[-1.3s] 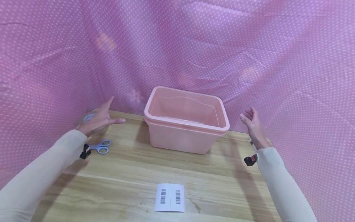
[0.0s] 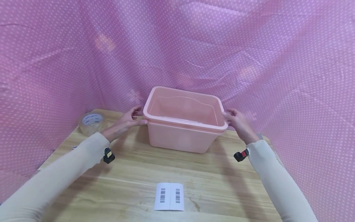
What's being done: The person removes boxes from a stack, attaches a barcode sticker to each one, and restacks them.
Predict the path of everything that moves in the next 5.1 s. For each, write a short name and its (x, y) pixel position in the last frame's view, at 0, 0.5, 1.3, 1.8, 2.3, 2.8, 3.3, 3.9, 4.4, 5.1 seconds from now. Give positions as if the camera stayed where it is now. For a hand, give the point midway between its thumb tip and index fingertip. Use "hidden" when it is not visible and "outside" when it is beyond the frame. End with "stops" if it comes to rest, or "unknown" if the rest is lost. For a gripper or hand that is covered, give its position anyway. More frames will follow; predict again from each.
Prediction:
pink plastic box: (185, 113) (186, 113) (185, 112) (187, 111) (186, 109) (186, 109) (185, 107) (185, 106) (185, 105) (187, 102)
left hand: (141, 113) (147, 115) (149, 117) (150, 118) (149, 119) (149, 117) stops
right hand: (222, 111) (217, 114) (217, 115) (219, 113) (217, 110) (217, 109) (217, 107) (217, 105) (217, 103) (221, 98)

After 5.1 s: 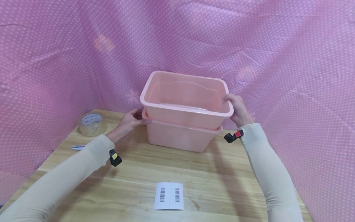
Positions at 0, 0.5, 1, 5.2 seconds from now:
pink plastic box: (186, 101) (187, 96) (187, 91) hidden
pink plastic box: (180, 138) (178, 137) (175, 136) (152, 117)
left hand: (146, 116) (144, 115) (140, 115) (113, 110)
right hand: (219, 98) (223, 92) (226, 86) unknown

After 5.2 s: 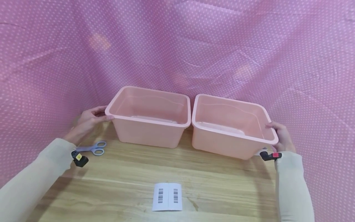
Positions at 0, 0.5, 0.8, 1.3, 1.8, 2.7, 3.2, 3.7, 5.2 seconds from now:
left hand: (109, 111) (109, 111) (108, 112) (108, 112) (108, 111) (109, 111) (103, 111) (100, 116) (145, 161)

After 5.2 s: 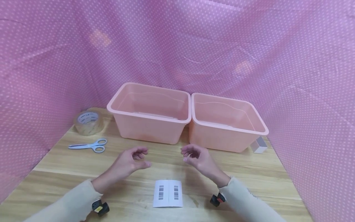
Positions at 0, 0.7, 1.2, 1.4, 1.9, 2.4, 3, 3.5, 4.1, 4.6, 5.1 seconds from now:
barcode sticker backing sheet: (168, 194) (168, 194) (167, 195) (168, 197) (169, 191) (171, 172) (179, 166) (177, 166) (175, 165) stops
white barcode sticker: (176, 193) (176, 194) (176, 196) (176, 198) (178, 191) (180, 170) (186, 162) (184, 161) (183, 161) (181, 160) (180, 159)
left hand: (148, 155) (162, 176) (163, 184) (163, 185) (166, 178) (169, 160) (173, 154) stops
right hand: (180, 155) (168, 183) (168, 186) (168, 188) (170, 180) (171, 160) (175, 151) stops

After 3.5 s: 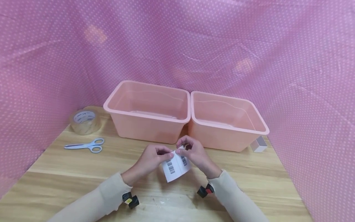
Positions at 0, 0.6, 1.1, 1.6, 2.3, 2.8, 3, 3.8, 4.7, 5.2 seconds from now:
white barcode sticker: (184, 162) (182, 161) (180, 160) (178, 160) (178, 157) (181, 157) (182, 157) (187, 154) (188, 154) (190, 153)
right hand: (174, 148) (173, 149) (171, 151) (173, 150) (176, 148) (178, 145) (180, 145) (185, 142) (188, 142) (191, 140)

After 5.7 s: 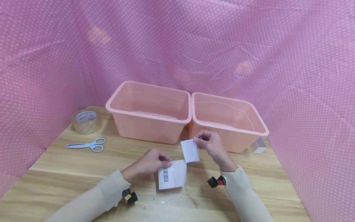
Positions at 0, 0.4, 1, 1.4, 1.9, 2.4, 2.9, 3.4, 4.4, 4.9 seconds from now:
barcode sticker backing sheet: (172, 175) (171, 185) stops
white barcode sticker: (190, 151) (187, 153) (184, 155) (180, 160) (173, 161) (170, 158) (161, 145) (157, 135) (149, 126) (148, 126)
left hand: (169, 164) (171, 174) (169, 174) (173, 160) (170, 158) (161, 151) (152, 140) (147, 131) (139, 124) (139, 123)
right hand: (192, 140) (191, 141) (187, 144) (183, 148) (182, 155) (179, 153) (172, 144) (166, 134) (157, 130) (152, 128)

